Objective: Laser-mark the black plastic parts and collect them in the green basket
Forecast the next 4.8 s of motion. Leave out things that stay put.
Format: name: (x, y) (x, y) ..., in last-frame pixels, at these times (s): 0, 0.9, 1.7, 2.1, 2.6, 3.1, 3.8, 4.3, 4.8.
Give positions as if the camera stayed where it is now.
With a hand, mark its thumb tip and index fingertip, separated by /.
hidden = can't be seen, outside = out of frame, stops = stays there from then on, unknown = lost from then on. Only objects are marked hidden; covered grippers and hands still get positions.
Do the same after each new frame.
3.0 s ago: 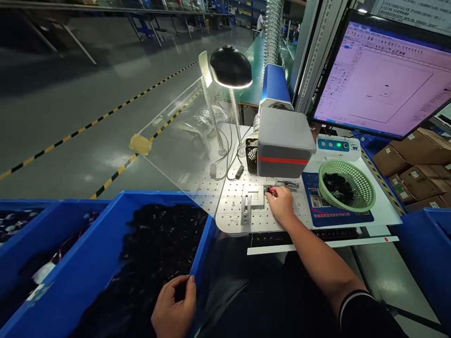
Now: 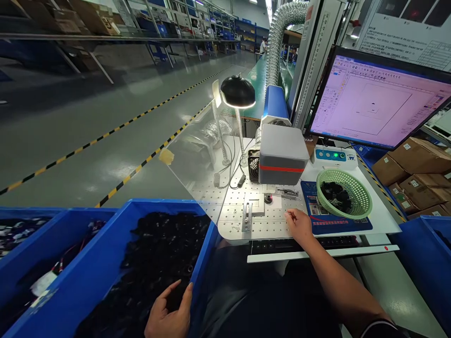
small black plastic part: (175, 297) hidden hidden (245, 287) (270, 202) stops
small black plastic part: hidden hidden hidden hidden (182, 275) (182, 280) (184, 281) (183, 281) (178, 286)
right hand: (287, 214)/(286, 213) (268, 199)/(266, 197) (294, 232)/(292, 226) (251, 291)/(250, 287) (270, 201)/(269, 202) (270, 201)/(271, 197) (269, 201)/(269, 200) (276, 214)/(276, 209) (281, 259)/(279, 252)

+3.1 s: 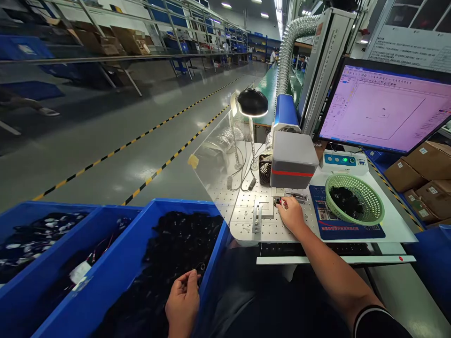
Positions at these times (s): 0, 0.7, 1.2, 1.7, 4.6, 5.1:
small black plastic part: (278, 202) (278, 201) (279, 202) (279, 202) (344, 191) hidden
right hand: (279, 204)/(280, 200) (278, 204)/(278, 203) (285, 217)/(285, 213) (290, 262)/(288, 255) (342, 195)/(344, 189) unknown

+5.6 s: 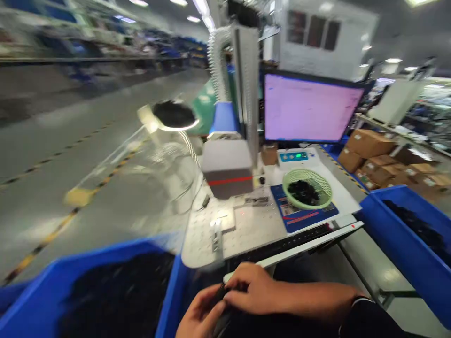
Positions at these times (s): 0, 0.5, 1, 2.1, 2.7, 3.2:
small black plastic part: (224, 291) (216, 274) (233, 215) stops
left hand: (228, 297)/(221, 291) (209, 299)/(207, 282) (141, 330)/outside (158, 329)/outside stops
right hand: (225, 305)/(225, 297) (230, 272)/(230, 272) (238, 215)/(238, 216) (238, 216)/(239, 214) (239, 218)/(240, 213) (262, 268)/(257, 259)

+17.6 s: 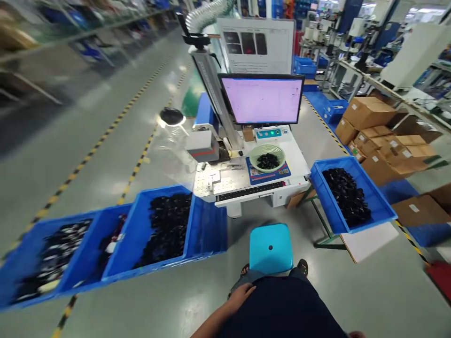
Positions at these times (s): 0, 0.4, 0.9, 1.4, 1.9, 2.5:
small black plastic part: hidden hidden (278, 231) (279, 190) (255, 187) (226, 175)

